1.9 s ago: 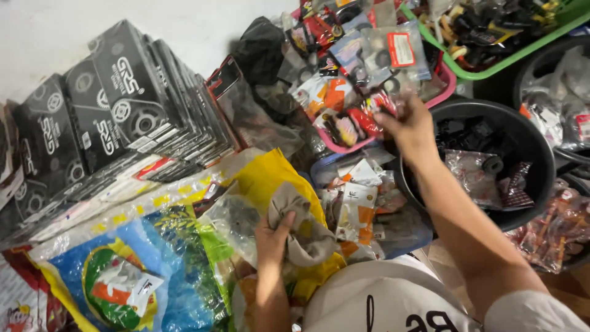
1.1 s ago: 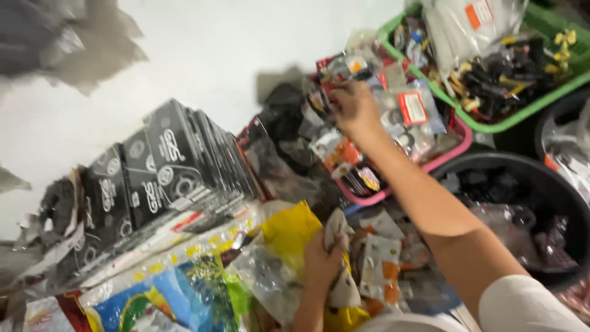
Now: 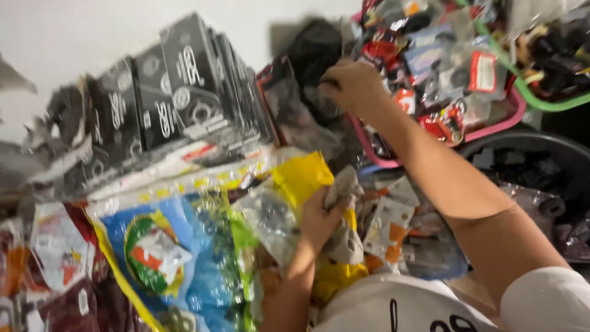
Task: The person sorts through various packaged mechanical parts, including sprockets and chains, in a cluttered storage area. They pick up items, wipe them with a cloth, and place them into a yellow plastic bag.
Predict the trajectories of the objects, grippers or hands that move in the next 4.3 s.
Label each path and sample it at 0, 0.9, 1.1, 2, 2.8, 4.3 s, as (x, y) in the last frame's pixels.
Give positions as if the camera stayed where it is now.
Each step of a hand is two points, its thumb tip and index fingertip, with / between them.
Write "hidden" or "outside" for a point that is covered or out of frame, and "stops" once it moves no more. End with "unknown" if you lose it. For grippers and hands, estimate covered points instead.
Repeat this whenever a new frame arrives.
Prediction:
grey wiping cloth: (345, 212) (317, 239) (314, 237) hidden (296, 278) (286, 229)
long clear packet with black and red header: (300, 115) (320, 167) (288, 201) (285, 236) (234, 253) (222, 252)
left hand: (349, 202)/(337, 198) (306, 229)/(299, 220) (326, 254)/(324, 231) (235, 251)/(237, 220) (291, 255)/(292, 249) (303, 234)/(292, 220)
right hand: (319, 96)/(327, 88) (374, 217)/(363, 200) (362, 234)/(354, 210) (357, 238)/(347, 230) (318, 273)/(317, 245) (339, 167)/(339, 142)

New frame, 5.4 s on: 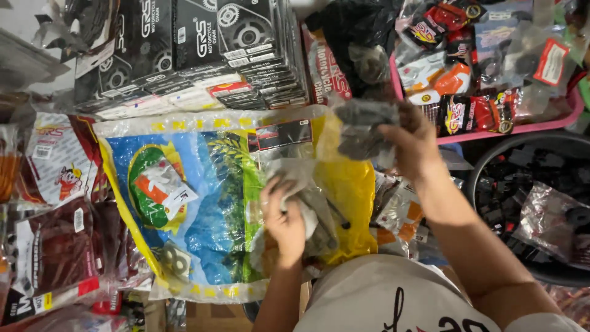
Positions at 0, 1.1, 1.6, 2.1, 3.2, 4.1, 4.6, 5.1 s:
grey wiping cloth: (295, 198) (334, 254) (263, 246) (257, 251) (250, 193) (298, 211) (302, 198) (342, 165)
small clear packet of black parts: (361, 131) (325, 203) (240, 205) (246, 208) (256, 209) (248, 207) stops
clear packet of grey metal plates: hidden (374, 120) (374, 120) (371, 113) (371, 117) (402, 118) (369, 194) (368, 185)
left hand: (293, 195)/(298, 181) (319, 217)/(307, 204) (235, 217)/(217, 209) (233, 219)/(220, 213) (269, 206)/(256, 195) (329, 214)/(323, 202) (324, 207)/(303, 177) (344, 192)/(349, 169)
right hand: (378, 131)/(390, 102) (347, 209)/(353, 183) (363, 152)/(370, 133) (361, 139)/(379, 116) (367, 145)/(383, 115) (438, 116)/(436, 99) (399, 193)/(397, 177) (389, 207)/(385, 192)

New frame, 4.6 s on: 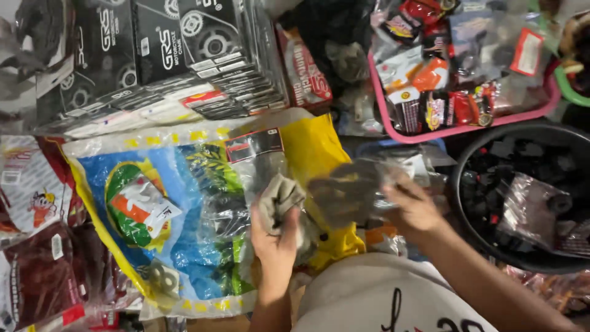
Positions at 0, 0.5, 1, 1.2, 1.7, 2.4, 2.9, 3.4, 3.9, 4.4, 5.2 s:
grey wiping cloth: (281, 203) (321, 165) (332, 245) (302, 250) (301, 209) (304, 209) (306, 209) (331, 187) (314, 238) (183, 237) (299, 202)
clear packet of grey metal plates: (352, 192) (350, 182) (320, 195) (277, 197) (230, 186) stops
small blue and white parts packet: hidden hidden hidden hidden (354, 108) (353, 97) (347, 116) (328, 163) (314, 195) (270, 197) (270, 197)
left hand: (305, 210)/(280, 182) (325, 192)/(328, 169) (324, 225)/(314, 209) (276, 240)/(276, 226) (303, 216)/(289, 201) (305, 210)/(294, 198) (305, 212)/(295, 200) (327, 203)/(336, 184) (298, 221)/(290, 198) (181, 239)/(159, 233) (299, 206)/(289, 194)
right hand: (383, 187)/(381, 170) (374, 203)/(369, 187) (351, 184)/(351, 169) (355, 155)/(350, 152) (350, 144)/(352, 142) (356, 118)/(353, 111) (349, 129)/(355, 121) (340, 190)/(338, 186) (330, 214)/(323, 205) (345, 128)/(343, 122) (339, 138)/(346, 133)

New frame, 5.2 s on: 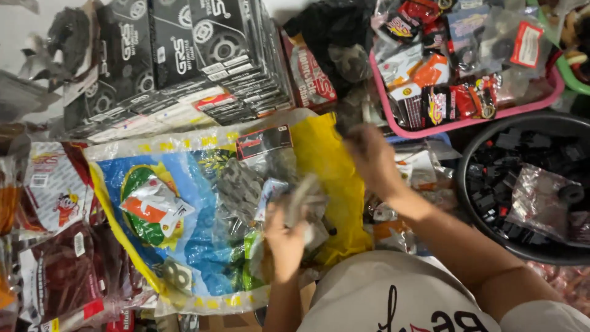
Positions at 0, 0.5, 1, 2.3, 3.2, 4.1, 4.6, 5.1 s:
grey wiping cloth: (304, 205) (295, 200) (287, 199) (277, 206) (247, 247) (295, 207) stops
small black rubber ring: (347, 129) (315, 187) (308, 191) (308, 191) (339, 209) hidden hidden hidden
clear packet with round metal part: (351, 61) (351, 61) (344, 62) (318, 212) (294, 215) stops
black plastic bag: (332, 30) (332, 30) (332, 30) (332, 30) (332, 30) (322, 11) (321, 21) (323, 47)
left hand: (304, 209)/(294, 197) (301, 203)/(285, 194) (289, 193)/(272, 182) (282, 202)/(270, 186) (244, 222)/(213, 217) (300, 204)/(288, 186) stops
right hand: (342, 142)/(348, 137) (321, 200)/(319, 194) (346, 84)/(347, 57) (328, 207)/(328, 207) (339, 202)/(336, 196) (327, 77)/(334, 52) (335, 63)/(339, 63) (344, 135)/(346, 123)

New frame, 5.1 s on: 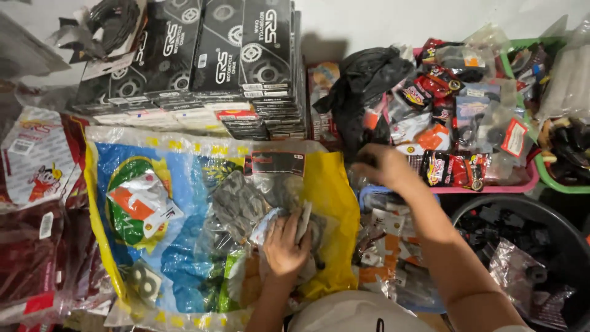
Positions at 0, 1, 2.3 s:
grey wiping cloth: (302, 226) (301, 226) (310, 253)
black plastic bag: (361, 88) (357, 92) (399, 209)
left hand: (307, 228)/(298, 208) (306, 226)/(298, 209) (342, 272)/(295, 215)
right hand: (358, 169)/(361, 158) (359, 131)/(365, 109) (320, 241)/(317, 227)

